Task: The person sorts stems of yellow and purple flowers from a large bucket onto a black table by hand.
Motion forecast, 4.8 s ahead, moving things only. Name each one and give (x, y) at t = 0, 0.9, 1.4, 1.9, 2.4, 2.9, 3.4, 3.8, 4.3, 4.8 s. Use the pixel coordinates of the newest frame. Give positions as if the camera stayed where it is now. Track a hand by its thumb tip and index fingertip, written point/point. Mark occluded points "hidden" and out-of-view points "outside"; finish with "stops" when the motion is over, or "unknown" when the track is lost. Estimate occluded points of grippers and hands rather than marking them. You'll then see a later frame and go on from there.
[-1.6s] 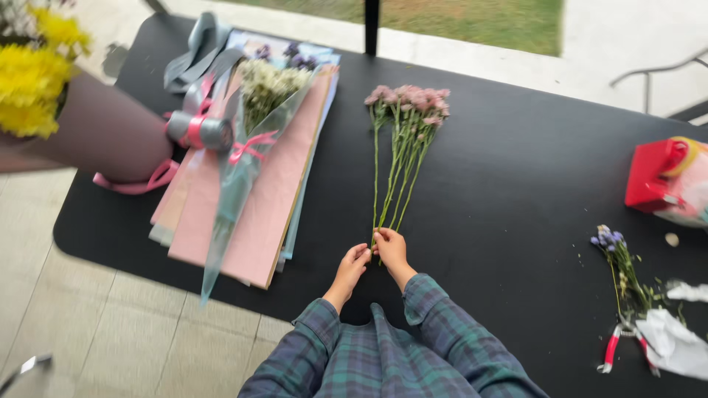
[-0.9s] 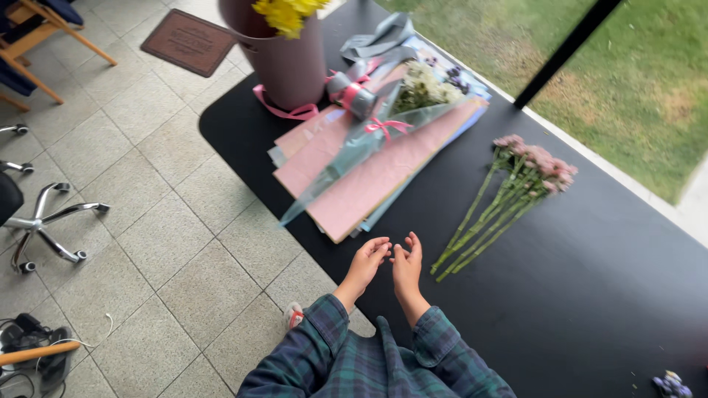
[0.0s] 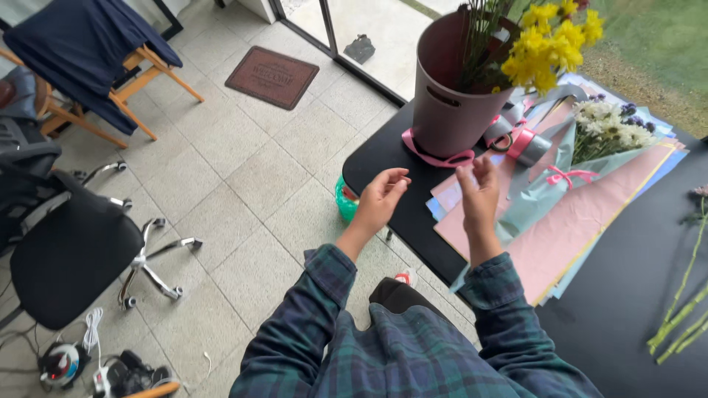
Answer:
dark magenta flower stem: hidden hidden hidden hidden hidden hidden (481, 32) (485, 41) (497, 39) (496, 37)
left hand: (404, 181)/(405, 170) (467, 73)/(479, 61) (473, 88)/(492, 58) (463, 70)/(462, 70) (474, 58)/(466, 52) (474, 50)/(472, 57) (468, 37)/(474, 29) (465, 49)/(475, 28) (457, 53)/(460, 43) (464, 42)/(460, 20)
right hand: (459, 170)/(484, 158) (494, 81)/(526, 76) (471, 86)/(500, 78) (493, 90)/(542, 96) (472, 101)/(523, 108) (467, 104)/(512, 105) (466, 57)/(491, 37) (469, 53)/(470, 50) (483, 51)/(483, 48) (483, 48)/(482, 44)

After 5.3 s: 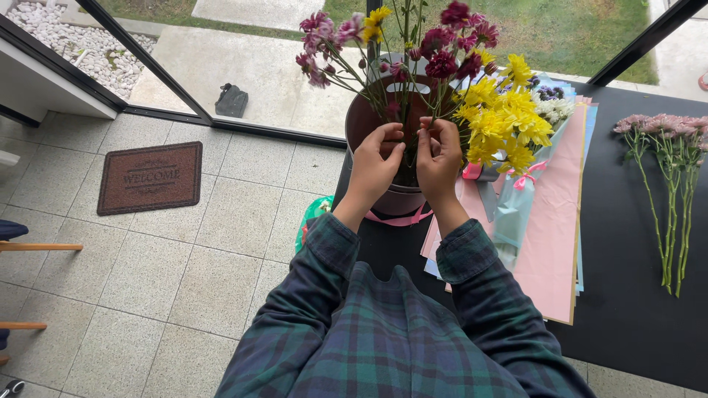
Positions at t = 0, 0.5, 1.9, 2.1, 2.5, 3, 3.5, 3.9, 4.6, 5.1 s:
dark magenta flower stem: (435, 113) (421, 122) (241, 179) (247, 176) (245, 180) (245, 167) (252, 165) (244, 168) (253, 156) (258, 150)
left hand: (402, 142)/(399, 123) (412, 157)/(411, 130) (261, 167)/(257, 163) (268, 165)/(263, 158) (325, 187)/(284, 135) (326, 157)/(328, 151) (306, 149)/(309, 147) (321, 155)/(311, 140) (326, 152)/(318, 150) (326, 150)/(320, 149)
right hand: (425, 128)/(423, 119) (409, 138)/(409, 123) (367, 172)/(379, 141) (369, 165)/(375, 146) (381, 163)/(379, 158) (382, 164)/(381, 149) (365, 170)/(385, 135) (380, 160)/(382, 155) (368, 170)/(382, 137) (379, 166)/(403, 133)

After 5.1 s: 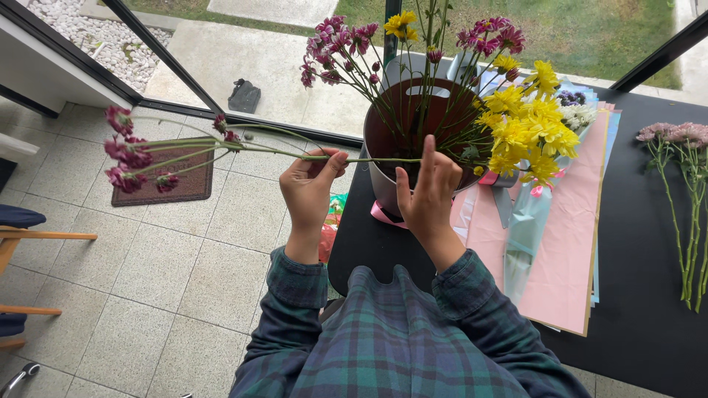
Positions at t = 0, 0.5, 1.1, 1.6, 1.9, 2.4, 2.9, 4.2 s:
dark magenta flower stem: (277, 151) (286, 164) (272, 173) (272, 209) (292, 236) (290, 343) (273, 302) outside
left hand: (345, 153)/(338, 152) (365, 163)/(357, 162) (357, 169)/(351, 168) (338, 182)/(331, 182) (337, 200)/(331, 201) (362, 254)/(354, 256) (341, 321)/(289, 276) outside
right hand: (397, 170)/(423, 138) (387, 187)/(427, 157) (384, 193)/(417, 159) (375, 205)/(409, 166) (382, 212)/(407, 171) (416, 236)/(416, 211) (409, 329)/(403, 324) outside

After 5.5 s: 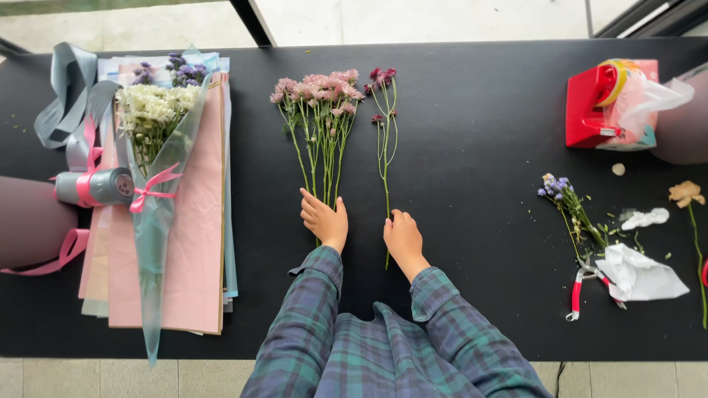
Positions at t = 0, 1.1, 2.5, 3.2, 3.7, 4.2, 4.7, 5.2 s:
dark magenta flower stem: (385, 171) (389, 146) stops
bunch of pale pink flowers: (321, 149) (323, 164) stops
left hand: (340, 199)/(301, 190) (192, 307)/(183, 295) outside outside outside outside outside outside
right hand: (389, 218)/(394, 213) (209, 289)/(219, 263) outside outside outside outside outside outside

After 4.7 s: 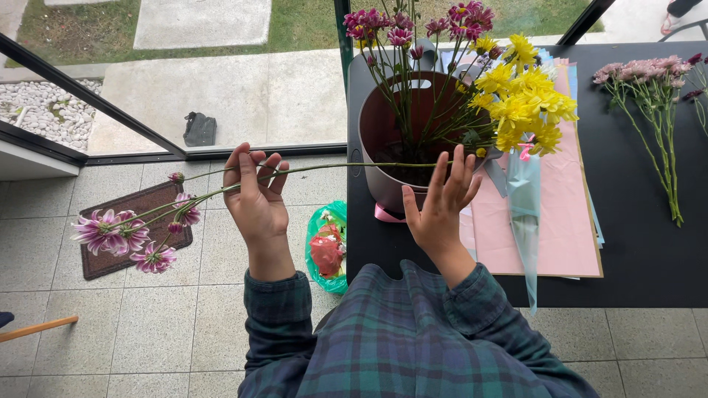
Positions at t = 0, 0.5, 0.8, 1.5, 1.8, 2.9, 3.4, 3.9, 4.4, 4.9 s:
purple-and-white flower stem: (271, 172) (271, 171) (270, 163) (239, 152) (256, 139) (273, 149) (272, 153) (270, 153) (255, 166) (398, 183)
left hand: (242, 156)/(245, 147) (245, 152)/(246, 141) (288, 160)/(242, 127) (286, 155)/(248, 127) (282, 142)/(272, 135) (293, 150)/(279, 137) (295, 148)/(289, 142) (291, 149)/(287, 144) (265, 170)/(244, 140) (378, 182)/(380, 150)
right hand: (403, 185)/(436, 152) (411, 171)/(411, 161) (418, 164)/(412, 160) (414, 170)/(404, 170) (412, 167)/(419, 140) (414, 171)/(410, 165) (403, 175)/(423, 143) (414, 173)/(415, 156) (417, 204)/(411, 198) (485, 242)/(476, 238)

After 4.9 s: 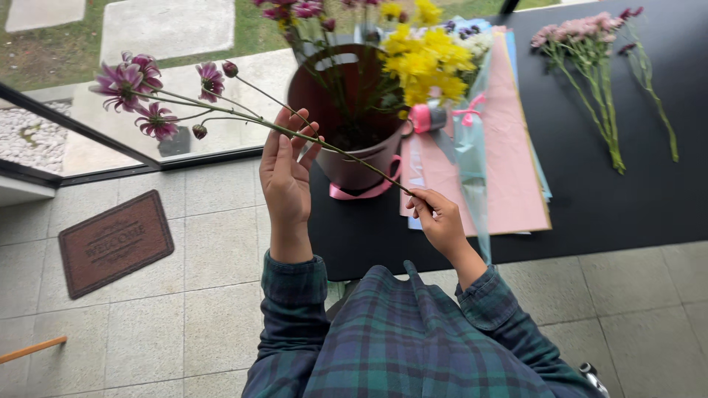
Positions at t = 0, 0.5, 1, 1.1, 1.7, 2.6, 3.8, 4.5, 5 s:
purple-and-white flower stem: (277, 127) (525, 187) outside outside outside (697, 46) outside hidden hidden
left hand: (284, 140)/(284, 110) (462, 176)/(461, 152) (641, 153)/(648, 133) (665, 140)/(672, 121) outside (675, 189)/(660, 181) (557, 219)/(542, 213) (560, 188)/(509, 180) (356, 100)/(339, 94)
right hand: (415, 197)/(406, 194) (543, 251)/(536, 245) (648, 267)/(641, 259) (668, 260)/(660, 250) outside (642, 141)/(640, 138) (553, 181)/(552, 162) (497, 138)/(473, 125) (462, 134)/(442, 126)

